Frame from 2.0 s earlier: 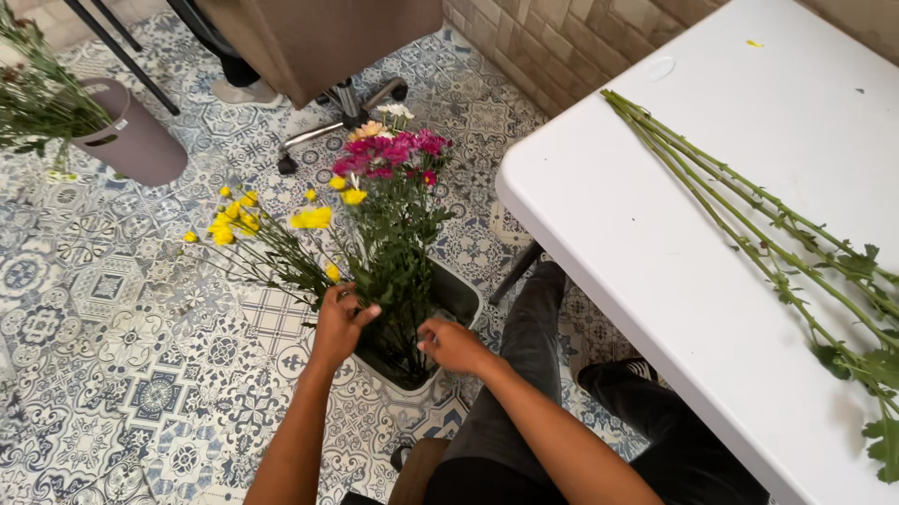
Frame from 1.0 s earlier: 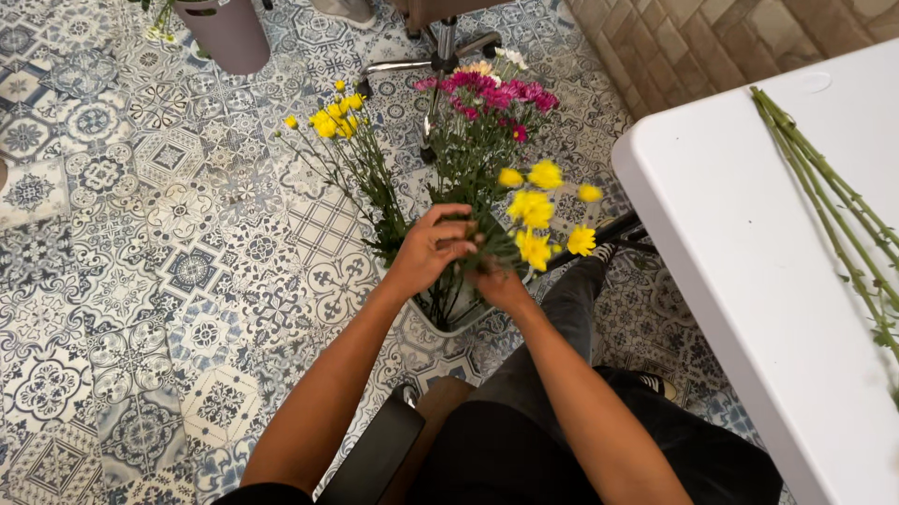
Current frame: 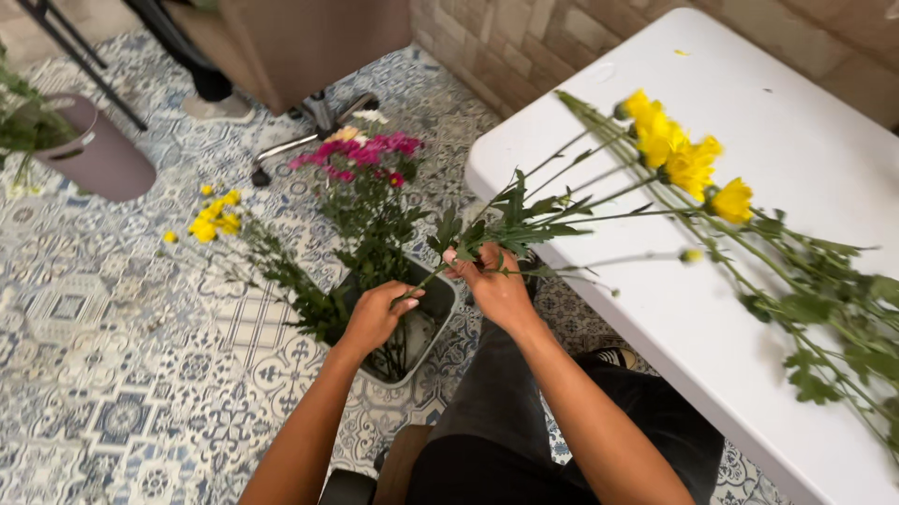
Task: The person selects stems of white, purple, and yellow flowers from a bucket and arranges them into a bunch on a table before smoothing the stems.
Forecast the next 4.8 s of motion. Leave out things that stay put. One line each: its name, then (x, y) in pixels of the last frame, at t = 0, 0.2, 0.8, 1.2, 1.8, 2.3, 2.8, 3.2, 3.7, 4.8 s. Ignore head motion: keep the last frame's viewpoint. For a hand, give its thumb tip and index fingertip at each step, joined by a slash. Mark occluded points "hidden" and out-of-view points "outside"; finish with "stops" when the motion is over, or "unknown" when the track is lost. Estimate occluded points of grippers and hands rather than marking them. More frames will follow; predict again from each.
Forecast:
yellow chrysanthemum stem: (541, 217) (599, 222) (794, 362) (803, 387) (772, 347) (775, 348) (765, 350) (778, 352) (805, 356) (816, 359)
bunch of mixed long-stemmed flowers: (794, 288) (794, 288) (794, 288) (794, 288) (794, 288) (794, 288) (800, 302) (802, 299) (788, 314) (782, 316)
left hand: (414, 299)/(421, 290) (430, 275)/(431, 263) (571, 175)/(580, 178) (653, 195)/(664, 199) (632, 193)/(657, 197) (574, 103)/(564, 79) (545, 97)/(554, 86) (592, 92)/(594, 68) (705, 173)/(700, 166) (675, 207)/(693, 189)
right hand: (454, 255)/(459, 276) (491, 238)/(487, 247) (743, 273)/(729, 253) (781, 359)/(747, 342) (747, 395)/(708, 363) (725, 303)/(719, 274) (725, 302)/(716, 274) (728, 303)/(719, 274) (735, 301)/(754, 262) (707, 250)/(739, 221)

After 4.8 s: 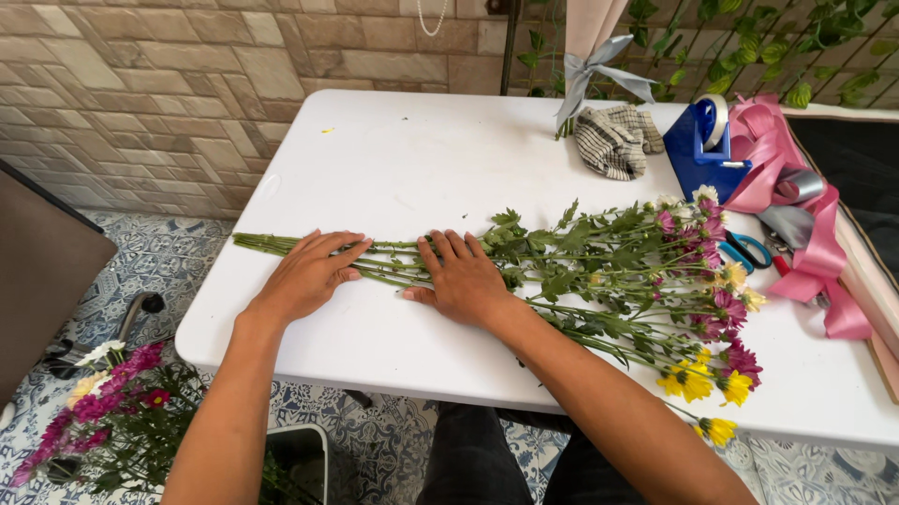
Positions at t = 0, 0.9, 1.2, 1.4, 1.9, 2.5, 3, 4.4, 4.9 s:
yellow chrysanthemum stem: (534, 306) (440, 290) (418, 273) (404, 262) (427, 255) (448, 251) (473, 230) (450, 227) (445, 218)
bunch of mixed long-stemmed flowers: (527, 267) (439, 273) (417, 258) (403, 249) (418, 246) (442, 248) (463, 228) (424, 225) (424, 222)
left hand: (363, 273)/(373, 244) (280, 324)/(280, 304) (273, 337)/(276, 323) (284, 347)/(285, 340) (388, 362)/(360, 346) (491, 337)/(473, 327) (552, 302)/(552, 307) (491, 247)/(489, 233) (527, 240)/(515, 216)
right hand: (403, 290)/(421, 244) (343, 309)/(335, 281) (337, 305)/(332, 276) (348, 301)/(351, 252) (406, 277)/(426, 252) (434, 272)/(442, 230) (489, 251)/(465, 222) (560, 262)/(561, 238) (576, 249)/(572, 235)

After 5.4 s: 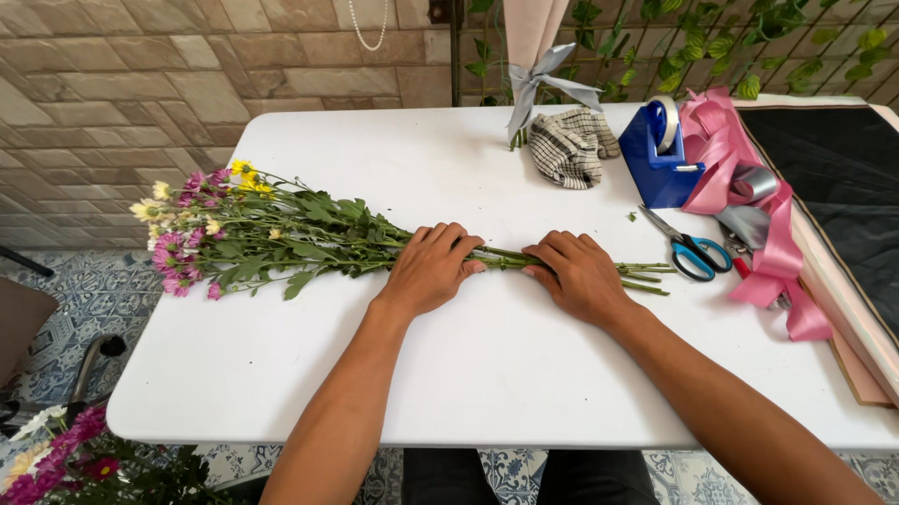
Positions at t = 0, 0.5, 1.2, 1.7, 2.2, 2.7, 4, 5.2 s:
yellow chrysanthemum stem: (393, 245) (400, 244) (407, 233) (387, 245) (370, 243) (370, 245) (374, 237) (378, 236)
bunch of mixed long-stemmed flowers: (377, 250) (379, 249) (386, 251) (355, 256) (346, 255) (340, 252) (343, 247) (347, 249)
checkered cloth: (570, 146) (570, 146) (570, 146) (570, 146) (570, 146) (571, 143) (575, 263) (664, 204)
left hand: (484, 264)/(478, 246) (483, 270)/(485, 245) (503, 302)/(533, 248) (512, 280)/(502, 258) (494, 256)/(483, 271) (492, 254)/(484, 270) (492, 248)/(483, 261) (498, 246)/(484, 261)
right hand: (526, 269)/(529, 254) (573, 280)/(570, 256) (587, 290)/(587, 285) (570, 266)/(567, 268) (558, 209)/(560, 185) (569, 159)/(578, 155) (559, 266)/(559, 236) (722, 210)/(715, 209)

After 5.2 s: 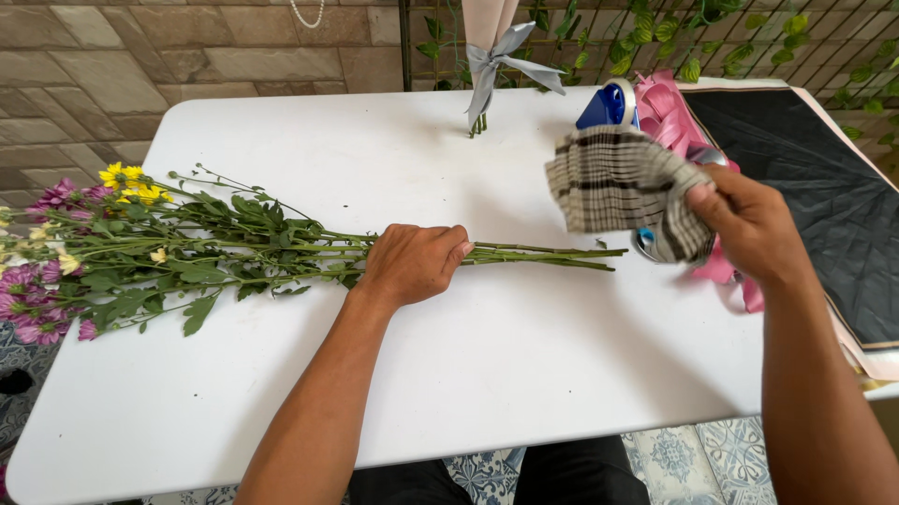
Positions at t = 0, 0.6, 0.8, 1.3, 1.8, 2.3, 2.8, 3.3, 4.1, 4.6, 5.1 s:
checkered cloth: (629, 189) (586, 249) (632, 234) (559, 256) (562, 259) (580, 253) (578, 255) (587, 259) (599, 259) (603, 253) (627, 267)
left hand: (464, 242)/(449, 259) (476, 264)/(459, 251) (469, 266)/(467, 245) (474, 266)/(480, 254) (481, 264)/(476, 255) (474, 254)/(470, 248) (478, 262)/(470, 252) (472, 255)/(466, 253) (483, 261)/(478, 248) (481, 251)/(477, 249) (485, 245)/(476, 244)
right hand: (687, 194)/(679, 193) (586, 271)/(581, 240) (616, 225)/(618, 211) (531, 279)/(525, 243) (542, 262)/(536, 244) (572, 247)/(568, 231) (560, 254)/(551, 232) (562, 258)/(556, 234) (569, 268)/(590, 242) (566, 278)/(558, 252) (606, 244)/(604, 237)

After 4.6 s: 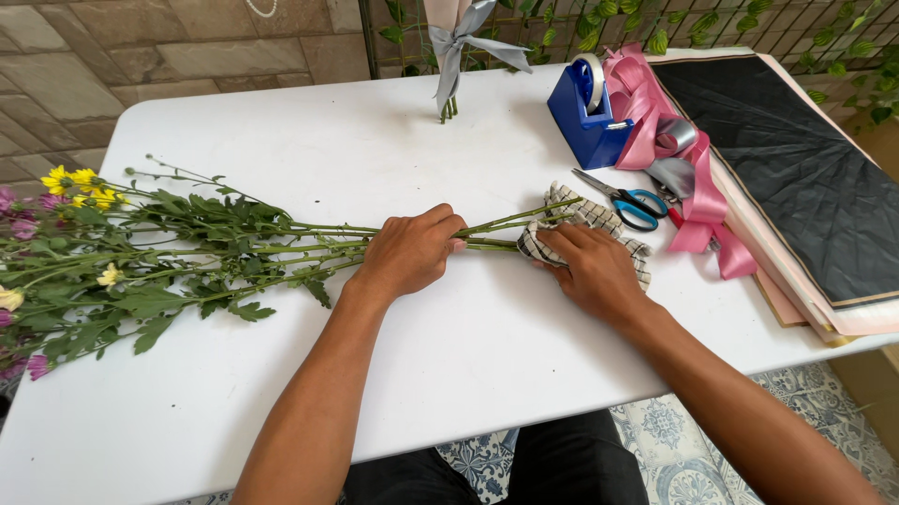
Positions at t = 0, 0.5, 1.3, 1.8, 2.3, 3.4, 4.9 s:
yellow chrysanthemum stem: (299, 230) (314, 225) (349, 221) (343, 227) (348, 227) (329, 228) (317, 225)
bunch of mixed long-stemmed flowers: (267, 260) (272, 249) (308, 244) (312, 250) (320, 247) (299, 258) (282, 250)
checkered cloth: (583, 234) (610, 246) (527, 264) (573, 280) (584, 283) (583, 319) (639, 226)
left hand: (460, 241)/(457, 238) (464, 234)/(456, 234) (482, 229)/(473, 227) (481, 237)/(473, 240) (481, 242)/(473, 246) (476, 261)/(464, 266) (471, 238)/(456, 248)
right hand: (548, 262)/(538, 236) (585, 225)/(583, 218) (534, 243)/(544, 219) (591, 259)/(598, 246) (587, 262)/(587, 251) (599, 282)/(592, 267) (628, 226)/(633, 224)

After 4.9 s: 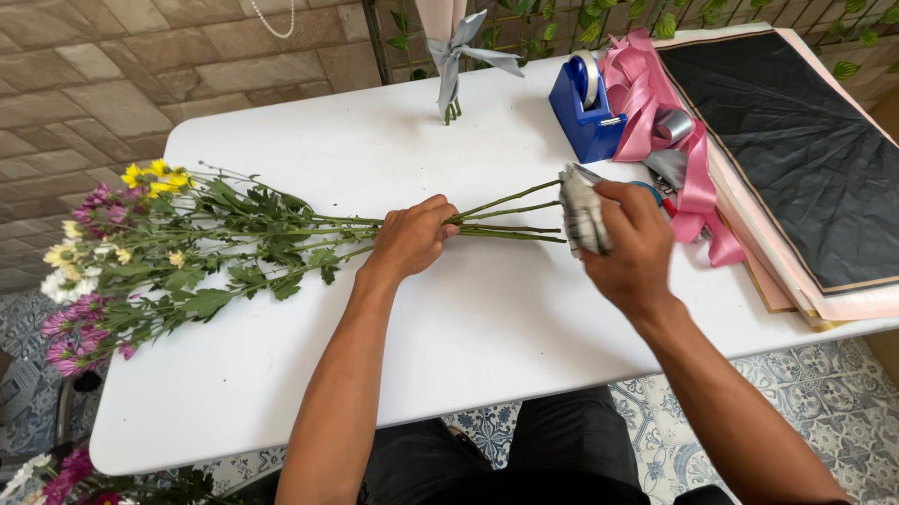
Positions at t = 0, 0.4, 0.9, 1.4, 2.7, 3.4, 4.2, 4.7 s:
yellow chrysanthemum stem: (323, 220) (322, 221) (324, 227) (325, 224) (319, 228) (329, 227) (338, 222) (341, 226)
bunch of mixed long-stemmed flowers: (295, 243) (289, 244) (290, 247) (292, 244) (293, 250) (298, 244) (314, 246) (315, 249)
checkered cloth: (586, 213) (584, 209) (534, 145) (524, 139) (537, 140) stops
left hand: (457, 227)/(445, 235) (451, 232)/(444, 239) (453, 245)/(448, 248) (453, 246)/(447, 249) (425, 256)/(430, 228) (452, 259)/(442, 236) (530, 259)/(515, 243) (538, 271)/(526, 258)
right hand: (586, 212)/(590, 211) (595, 223)/(580, 189) (532, 117)/(552, 85) (510, 139)/(519, 126) (491, 242)/(492, 239) (502, 243)/(493, 236) (573, 217)/(555, 213) (610, 214)/(557, 201)

